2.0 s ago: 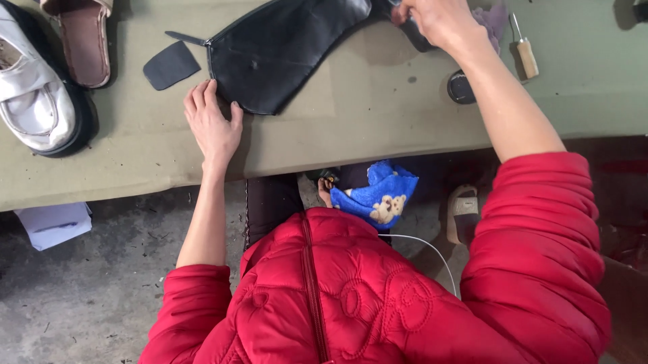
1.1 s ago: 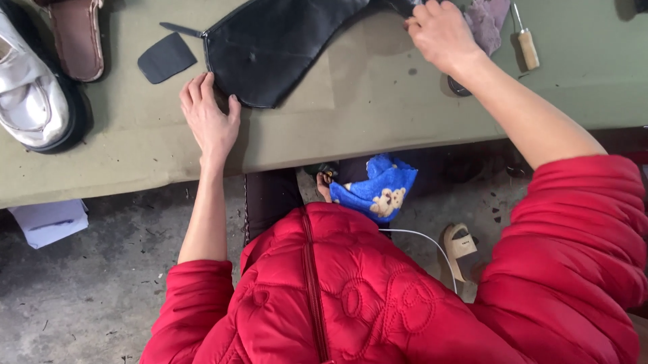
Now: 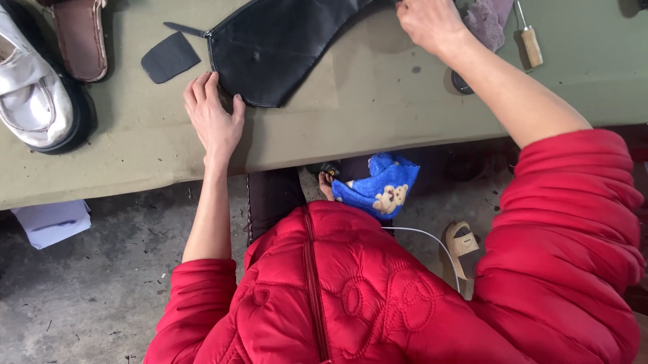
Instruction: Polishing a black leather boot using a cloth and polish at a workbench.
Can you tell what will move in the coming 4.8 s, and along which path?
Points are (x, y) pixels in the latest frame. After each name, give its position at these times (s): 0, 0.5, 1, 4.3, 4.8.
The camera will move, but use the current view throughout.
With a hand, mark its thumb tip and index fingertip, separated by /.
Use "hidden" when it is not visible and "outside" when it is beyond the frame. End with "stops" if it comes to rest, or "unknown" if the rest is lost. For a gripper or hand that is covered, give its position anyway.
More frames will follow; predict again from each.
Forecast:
black leather boot: (302, 32) (302, 34) (305, 34) (303, 42) (307, 45)
small reddish polishing cloth: hidden hidden (447, 5) hidden (411, 9)
left hand: (236, 98)/(216, 76) (236, 96)/(217, 76) (234, 100)/(213, 71) (190, 46)/(188, 52) (194, 49)/(192, 65)
right hand: (422, 15)/(414, 17) (450, 40)/(440, 43) outside/(454, 0) unknown

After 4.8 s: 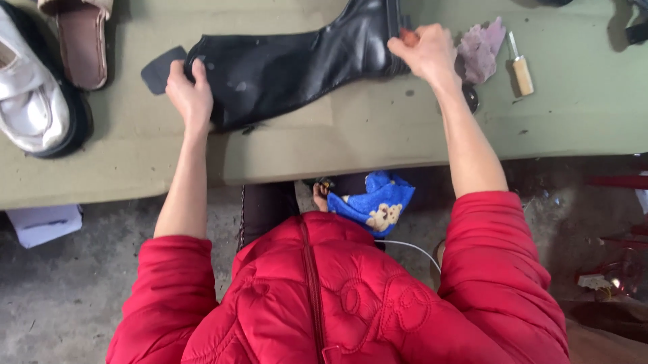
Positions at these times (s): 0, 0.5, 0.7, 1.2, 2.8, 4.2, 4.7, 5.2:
small reddish polishing cloth: (408, 36) (454, 37) (471, 71) (466, 93) hidden hidden (367, 20) (378, 36)
left hand: (194, 62)/(191, 78) (209, 72)/(194, 69) (209, 73)/(198, 69) (208, 72)/(199, 71) (211, 67)/(200, 64) stops
right hand: (391, 42)/(419, 51) (456, 34)/(455, 48) (477, 74)/(480, 74) (470, 103)/(474, 98) outside (363, 5)/outside (376, 34)/(369, 29) (385, 51)/(380, 44)

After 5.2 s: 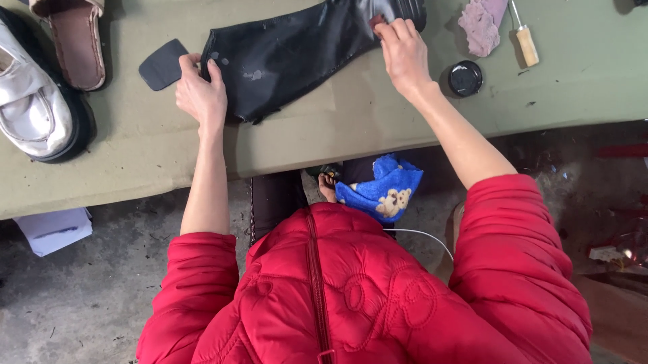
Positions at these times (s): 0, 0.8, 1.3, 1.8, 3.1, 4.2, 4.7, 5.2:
black leather boot: (299, 49) (299, 52) (297, 52) (282, 60) (281, 60) (306, 49) (304, 53) (281, 54)
small reddish polishing cloth: (378, 22) (361, 12) (327, 14) (294, 16) hidden (219, 69) hidden hidden
left hand: (209, 63)/(200, 64) (208, 63)/(200, 64) (205, 63)/(199, 64) (204, 64)/(199, 65) (201, 63)/(199, 63) (194, 61)/(201, 60) stops
right hand: (385, 38)/(380, 30) (366, 23)/(360, 23) (358, 6)/(351, 9) (297, 29)/(293, 24) (296, 15)/(292, 19) (230, 78)/(229, 79) (363, 11)/(359, 20) (295, 58)/(288, 53)

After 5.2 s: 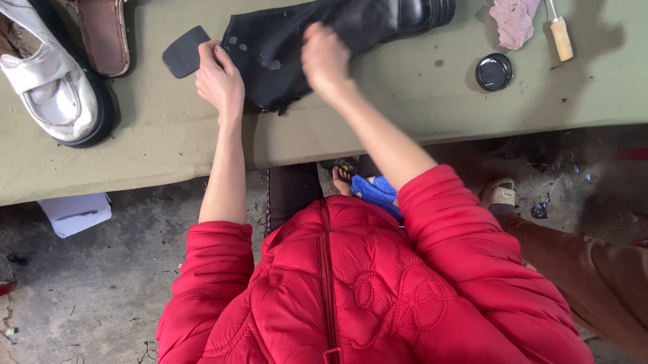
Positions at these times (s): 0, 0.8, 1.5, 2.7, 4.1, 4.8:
black leather boot: (302, 42) (321, 46) (320, 41) (322, 39) (329, 34) (322, 41)
small reddish polishing cloth: hidden (373, 24) (249, 101) (357, 26) (244, 62) (513, 51)
right hand: (315, 46)/(308, 42) (386, 32)/(381, 27) (262, 99)/(254, 95) (364, 42)/(358, 35) (252, 77)/(246, 67) (520, 65)/(516, 53)

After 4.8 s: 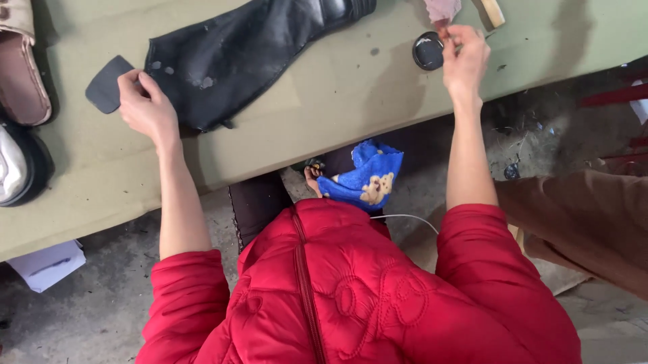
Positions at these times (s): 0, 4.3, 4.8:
black leather boot: (253, 49) (243, 37) (244, 40)
left hand: (136, 76)/(144, 78) (147, 63)/(135, 63) (147, 64)/(137, 64)

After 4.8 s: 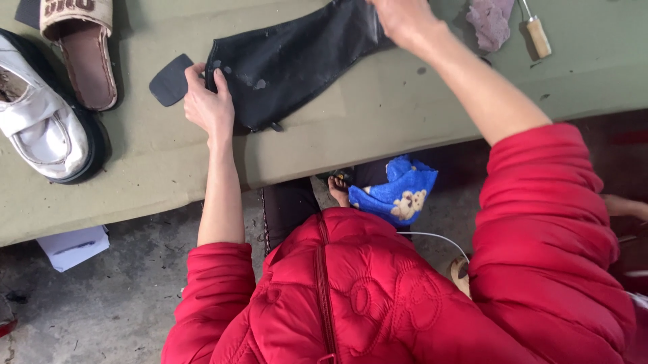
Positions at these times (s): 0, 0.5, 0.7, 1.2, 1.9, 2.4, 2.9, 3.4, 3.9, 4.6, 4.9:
black leather boot: (302, 56) (301, 56) (300, 56) (300, 59) (300, 60) (303, 63) (316, 53) (293, 62) (309, 54) (303, 58) (307, 52)
small reddish polishing cloth: hidden (366, 15) (366, 15) (365, 15) (344, 9) (302, 26) (261, 42) (302, 12) (213, 63) (327, 20) (243, 68)
left hand: (212, 70)/(203, 70) (213, 71)/(204, 70) (212, 71)/(203, 70) (213, 72)/(205, 72) (210, 74)/(203, 73) (208, 75)/(204, 72) (205, 76)/(203, 75) (205, 75)/(203, 73) (198, 73)/(204, 72) stops

